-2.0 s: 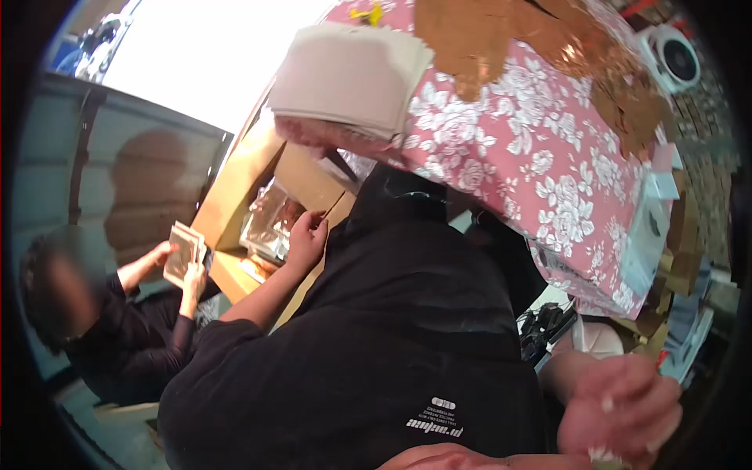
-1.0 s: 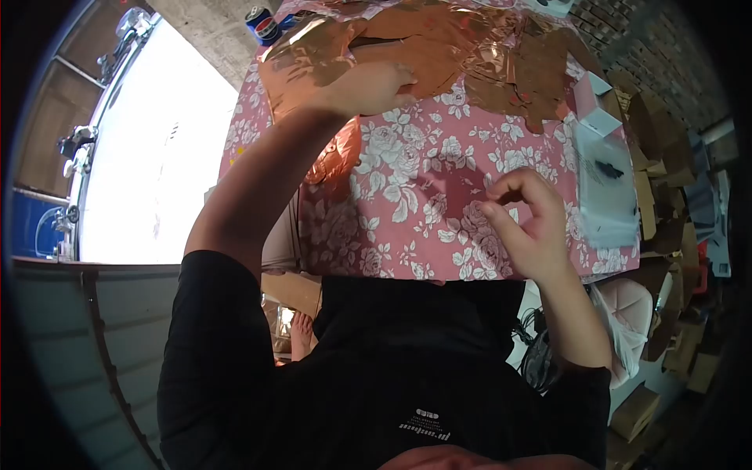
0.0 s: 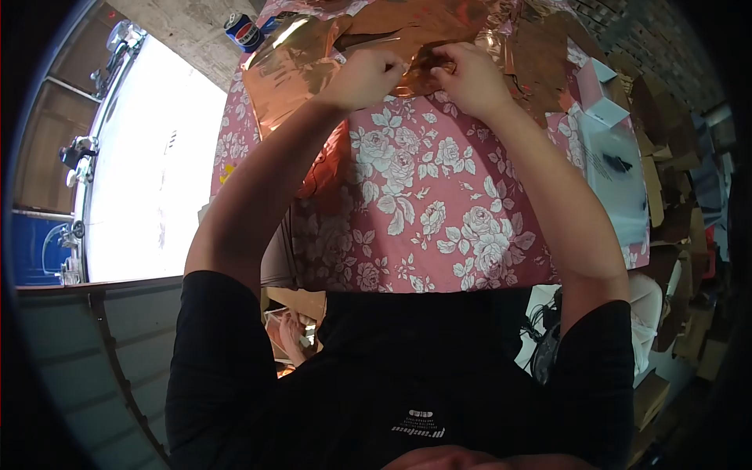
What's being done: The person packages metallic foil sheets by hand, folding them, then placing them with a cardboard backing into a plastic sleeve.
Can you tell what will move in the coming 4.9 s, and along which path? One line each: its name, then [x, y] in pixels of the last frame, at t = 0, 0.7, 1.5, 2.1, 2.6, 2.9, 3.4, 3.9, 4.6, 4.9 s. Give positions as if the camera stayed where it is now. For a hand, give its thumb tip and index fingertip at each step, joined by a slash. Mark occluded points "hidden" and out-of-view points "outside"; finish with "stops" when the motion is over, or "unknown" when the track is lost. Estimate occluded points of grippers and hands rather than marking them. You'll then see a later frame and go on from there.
copper foil letter A balloon: [414, 45] [417, 42] hidden hidden outside [330, 17] [428, 168] [457, 180] [477, 177] [479, 168]
left hand: [405, 68]/[398, 68] [398, 50]/[386, 53] unknown
right hand: [436, 68]/[438, 49] [438, 88]/[438, 65] unknown

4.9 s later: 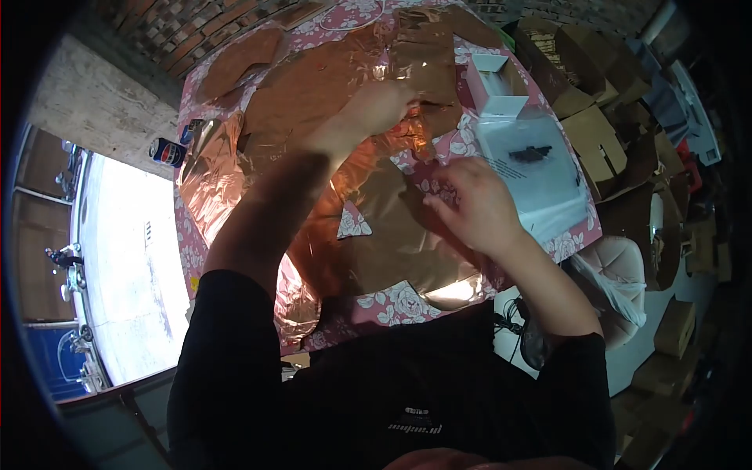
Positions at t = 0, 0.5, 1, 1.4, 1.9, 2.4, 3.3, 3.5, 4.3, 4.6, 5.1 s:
copper foil L-shaped balloon: [423, 85] [416, 82] [415, 79] [412, 75] [414, 76] [414, 77] [394, 26] [391, 16] [183, 62] [197, 127] [209, 151]
left hand: [406, 107]/[411, 97] [405, 67]/[396, 66] [396, 60]/[387, 51] [402, 66]/[392, 48] [403, 65]/[391, 53] [417, 70]/[409, 57] outside outside [92, 23]/[118, 24] [97, 105]/[123, 108] [97, 140]/[125, 151]
right hand: [434, 201]/[441, 177] [416, 117]/[424, 101] [421, 111]/[420, 104] [427, 97]/[424, 90] [429, 80]/[428, 73] [430, 66]/[426, 54] [410, 132]/[419, 102] [410, 129]/[420, 99] [397, 75]/[414, 77] [399, 72]/[424, 78] [266, 217]/[277, 118]

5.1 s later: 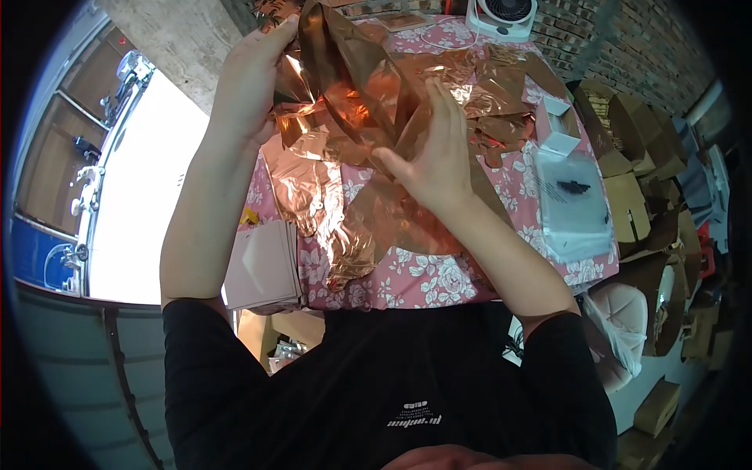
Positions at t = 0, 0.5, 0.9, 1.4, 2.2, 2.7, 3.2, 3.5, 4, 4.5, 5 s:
copper foil L-shaped balloon: [347, 88] [351, 80] [332, 96] [428, 189] [379, 137] [464, 184] [463, 215] [441, 255] [449, 253] [440, 282] [417, 245]
left hand: [296, 16]/[311, 40] outside [253, 36]/[269, 38] [339, 159]/[324, 36] [325, 48]/[334, 20] [344, 96]/[327, 93] [433, 194]/[450, 200] [380, 226]/[441, 244] [414, 245]/[432, 248] [420, 289]/[434, 280] [400, 251]/[411, 233]
right hand: [380, 155]/[430, 81] [358, 112]/[383, 84] [390, 143]/[390, 130] [471, 83]/[440, 91] [422, 156]/[420, 139] [514, 135]/[505, 120] [432, 273]/[422, 259] [420, 303]/[417, 291] [412, 318]/[414, 305] [396, 330]/[403, 319] [386, 326]/[377, 293]

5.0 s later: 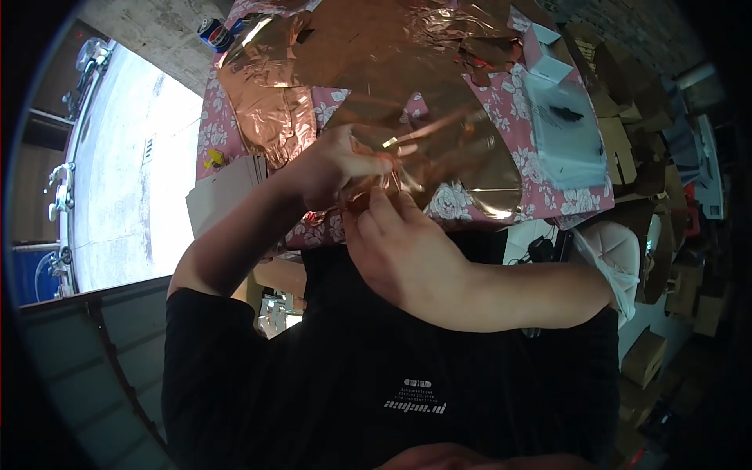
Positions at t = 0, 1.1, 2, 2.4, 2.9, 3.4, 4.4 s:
copper foil L-shaped balloon: [405, 159] [429, 207] [409, 181] [438, 204] [420, 188] [412, 155] [417, 141]
left hand: [385, 167]/[397, 148] [382, 154]/[396, 131] [360, 147]/[342, 110] [310, 155]/[338, 164] [357, 99]/[368, 91] [371, 64]/[373, 63] [374, 59]/[365, 51]
right hand: [377, 258]/[362, 218] [458, 235]/[453, 207] [493, 244]/[496, 231] [498, 250]/[506, 226] [473, 249]/[485, 227] [477, 197]/[473, 180] [486, 175]/[480, 149]

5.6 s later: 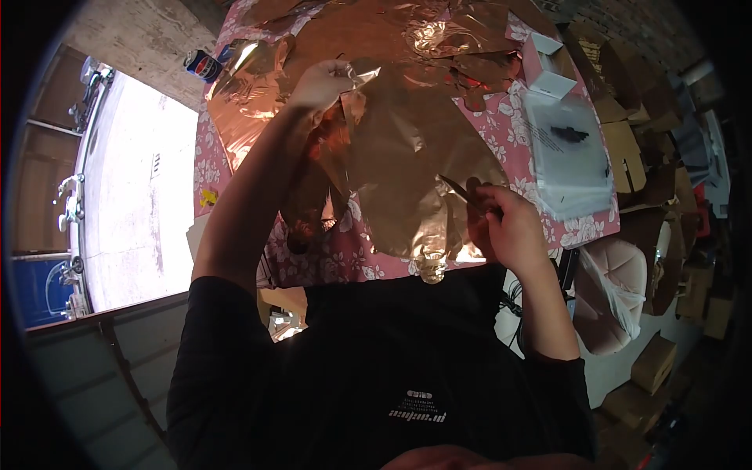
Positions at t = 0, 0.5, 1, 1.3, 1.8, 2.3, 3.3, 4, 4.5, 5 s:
copper foil L-shaped balloon: [409, 176] [413, 176] [417, 176] [419, 175] [435, 181] [446, 180] [466, 165] [457, 184] stops
small copper foil piece: hidden hidden hidden hidden [369, 95] [372, 99] [308, 81] [271, 79] [269, 97] [246, 84]
left hand: [355, 81]/[352, 66] [346, 75]/[345, 55] [340, 80]/[343, 64] [339, 79]/[340, 64] [333, 82]/[333, 61] [332, 76]/[337, 72] [253, 49]/[254, 37] [218, 57]/[219, 47] [226, 119]/[224, 66] [195, 164]/[184, 138]
right hand: [493, 215]/[484, 190] [499, 212]/[487, 193] [501, 211]/[495, 193] [502, 208]/[505, 182] [510, 209]/[512, 180] [523, 207]/[521, 183] [542, 197]/[543, 179] [516, 178]/[530, 155] [333, 118]/[334, 61] [229, 116]/[229, 101]

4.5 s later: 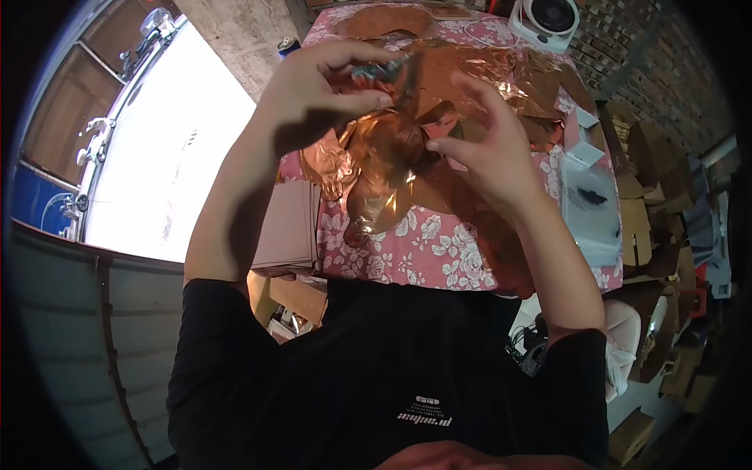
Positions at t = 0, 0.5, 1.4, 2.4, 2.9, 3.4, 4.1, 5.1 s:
small copper foil piece: [388, 100] [366, 83] [653, 288] [594, 301] hidden hidden hidden hidden
large copper foil balloon sheet: hidden hidden [541, 109] [542, 105] [550, 86] [544, 91] [536, 80] [459, 72]
left hand: [383, 98]/[390, 60] [327, 123]/[320, 99] [419, 179]/[417, 160] [499, 113]/[497, 99] [530, 50]/[526, 47] [572, 74]/[579, 55] [529, 51]/[522, 48] outside
right hand: [443, 133]/[454, 92] [377, 98]/[377, 88] [663, 292]/[665, 274] [652, 233]/[660, 227] [536, 139]/[538, 133] [548, 117]/[550, 116] [541, 100]/[548, 99] [532, 121]/[545, 118]

